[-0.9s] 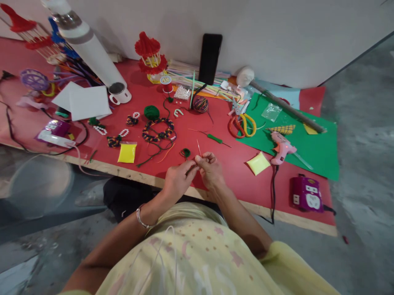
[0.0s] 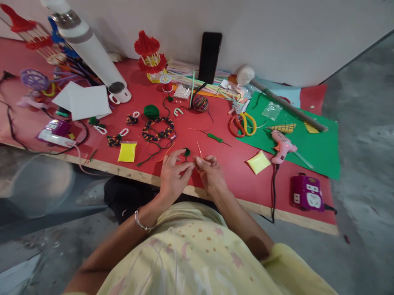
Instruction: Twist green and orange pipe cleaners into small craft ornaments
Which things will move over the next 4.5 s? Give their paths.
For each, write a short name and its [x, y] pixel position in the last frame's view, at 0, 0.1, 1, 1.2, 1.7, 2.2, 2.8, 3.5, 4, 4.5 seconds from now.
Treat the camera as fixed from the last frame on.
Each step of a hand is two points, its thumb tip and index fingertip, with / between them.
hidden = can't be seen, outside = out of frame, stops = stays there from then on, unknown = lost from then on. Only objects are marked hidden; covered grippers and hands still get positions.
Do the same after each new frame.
needle with green and orange yarn strand: [199, 155] [199, 156] [197, 161] [192, 158] [192, 160] [192, 159] [184, 161] [184, 155] [184, 155] [187, 156]
small green pom-pom: [187, 152] [187, 152] [187, 152] [187, 152] [187, 152] [187, 152] [187, 152] [187, 152] [174, 174] [179, 171]
left hand: [192, 166]/[195, 165] [192, 166]/[196, 164] [192, 165]/[196, 164] [189, 163]/[192, 163] [188, 164]/[191, 165] [188, 165]/[191, 165] [178, 159]/[179, 162] [175, 159]/[176, 161] [175, 159]/[176, 161] [185, 158]/[182, 161]
right hand: [198, 160]/[208, 159] [199, 160]/[208, 158] [203, 155]/[203, 160] [200, 161]/[204, 150] [193, 161]/[191, 163] [194, 162]/[190, 166] [193, 166]/[195, 162] [193, 153]/[193, 157] [193, 153]/[193, 156] [195, 150]/[196, 153]

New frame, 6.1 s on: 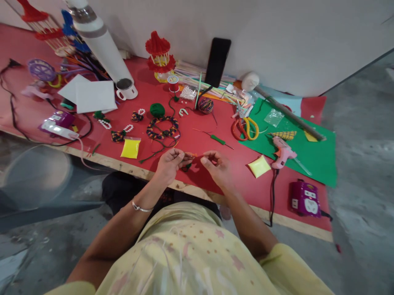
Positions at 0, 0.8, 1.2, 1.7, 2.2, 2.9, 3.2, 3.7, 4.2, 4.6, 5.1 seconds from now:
needle with green and orange yarn strand: [191, 157] [189, 154] [195, 158] [185, 160] [189, 160] [192, 162] [194, 161] [191, 145] [195, 156] [197, 159] [194, 157]
small green pom-pom: [187, 166] [186, 166] [185, 169] [184, 174] [185, 172] [187, 172] [188, 174] [180, 162] hidden hidden hidden
left hand: [188, 154]/[182, 155] [184, 153]/[180, 155] [187, 156]/[183, 157] [186, 157]/[185, 161] [188, 159]/[190, 164] [192, 162]/[194, 164] [192, 161]/[194, 163] [193, 146]/[189, 148] [197, 158]/[195, 150] [196, 157]/[195, 161] [191, 155]/[189, 159]
right hand: [201, 157]/[204, 155] [202, 156]/[201, 158] [216, 149]/[214, 153] [188, 164]/[190, 155] [195, 159]/[193, 163] [196, 157]/[202, 170] [198, 154]/[208, 168] [193, 139]/[203, 152] [194, 145]/[204, 158] [195, 147]/[202, 162] [199, 158]/[198, 161]

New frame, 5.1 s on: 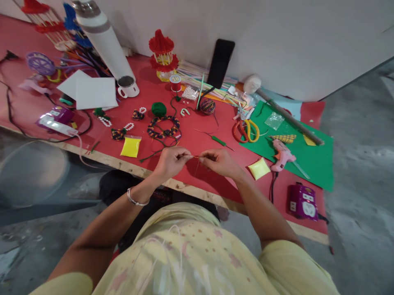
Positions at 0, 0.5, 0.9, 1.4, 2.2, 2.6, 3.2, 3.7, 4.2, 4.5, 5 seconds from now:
left hand: [192, 155]/[190, 159] [194, 158]/[193, 161] [197, 159]/[197, 162] [196, 160]/[196, 161] [196, 162]/[196, 161] [198, 160]/[195, 159] [199, 161]/[194, 161] [194, 162]/[190, 159] [191, 164]/[192, 168] stops
right hand: [200, 159]/[199, 161] [199, 159]/[196, 158] [198, 160]/[196, 161] [199, 158]/[198, 160] [199, 159]/[195, 158] [201, 158]/[198, 158] [199, 159]/[196, 157] [202, 158]/[199, 158] [202, 165]/[199, 165] [202, 166]/[203, 154] [197, 162]/[197, 164]

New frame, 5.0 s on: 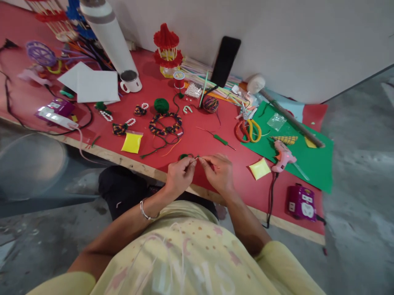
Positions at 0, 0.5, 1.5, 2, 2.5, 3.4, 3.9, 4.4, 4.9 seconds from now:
needle with green and orange yarn strand: [196, 157] [197, 157] [197, 159] [197, 159] [197, 151] [203, 153] stops
right hand: [200, 160]/[199, 162] [208, 165]/[207, 170] [200, 163]/[198, 163] [200, 160]/[198, 161] [204, 155]/[202, 154] stops

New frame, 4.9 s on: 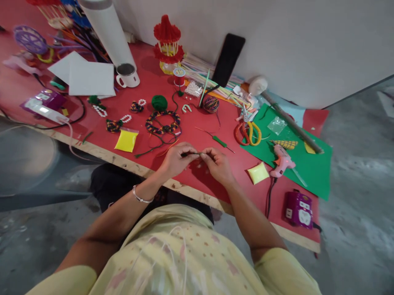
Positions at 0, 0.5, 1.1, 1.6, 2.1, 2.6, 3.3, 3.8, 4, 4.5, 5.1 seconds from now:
right hand: [202, 154]/[201, 157] [203, 153]/[200, 155] [202, 152]/[200, 155] [202, 152]/[201, 153] [209, 148]/[206, 143] [215, 145]/[213, 149] [201, 154]/[201, 154] [210, 150]/[210, 139] [205, 152]/[203, 153] [211, 149]/[208, 149] [203, 153]/[200, 153]

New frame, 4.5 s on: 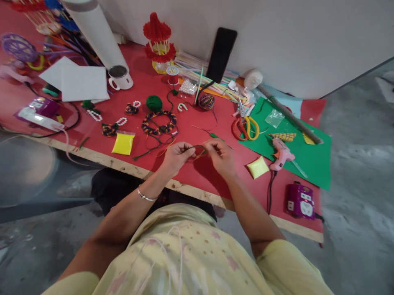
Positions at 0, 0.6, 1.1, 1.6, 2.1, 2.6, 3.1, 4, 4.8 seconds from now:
needle with green and orange yarn strand: [200, 151] [198, 149] [199, 155] [196, 151] [185, 144] [185, 154] [196, 150] [187, 162] [210, 149]
small green pom-pom: hidden hidden [181, 160] [182, 158] [183, 157] [186, 159] [188, 150] [204, 152] [194, 154]
left hand: [197, 149]/[193, 151] [200, 153]/[195, 153] [189, 149]/[190, 146] [196, 154]/[192, 158] [181, 144]/[180, 149] [184, 150]/[187, 152] [188, 153]/[189, 145] [197, 151]/[197, 147] [197, 156]/[198, 152]
right hand: [209, 146]/[206, 147] [200, 151]/[197, 151] [203, 148]/[202, 152] [196, 154]/[194, 155] [237, 141]/[237, 133] [194, 153]/[184, 150] [202, 147]/[199, 145] [191, 170]/[187, 168] [225, 141]/[224, 140]

